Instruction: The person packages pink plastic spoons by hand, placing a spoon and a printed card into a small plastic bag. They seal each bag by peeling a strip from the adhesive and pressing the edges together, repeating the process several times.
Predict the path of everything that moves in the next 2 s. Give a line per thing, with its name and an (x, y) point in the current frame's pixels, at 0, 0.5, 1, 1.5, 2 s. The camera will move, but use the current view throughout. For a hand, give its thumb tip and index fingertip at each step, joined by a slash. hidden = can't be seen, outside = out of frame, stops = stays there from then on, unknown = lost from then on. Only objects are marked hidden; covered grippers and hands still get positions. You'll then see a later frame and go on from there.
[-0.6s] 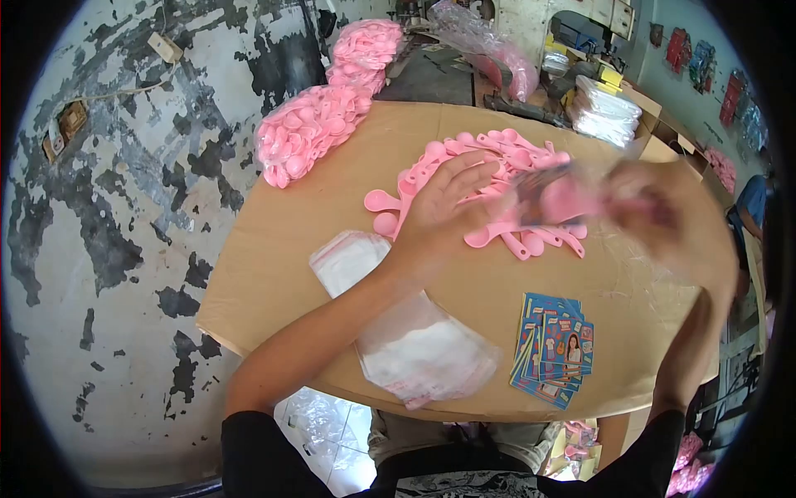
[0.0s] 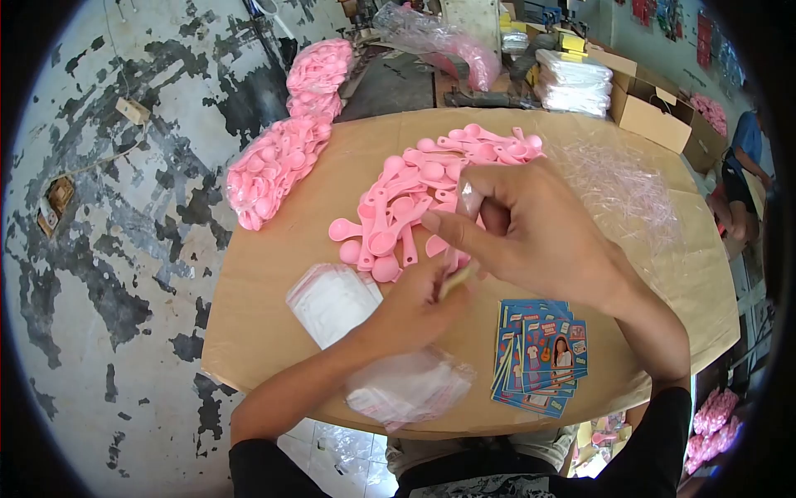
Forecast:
clear bag with pink spoon and card: (461, 255) (469, 277) (453, 286) (456, 290) (448, 265)
left hand: (478, 295)/(476, 246) (442, 240)/(462, 221) (435, 245)/(447, 208) (444, 252)/(452, 216) (418, 224)/(434, 198)
right hand: (448, 224)/(473, 223) (478, 228)/(473, 209) (463, 218)/(471, 203) (471, 223)/(484, 206) (513, 127)/(526, 118)

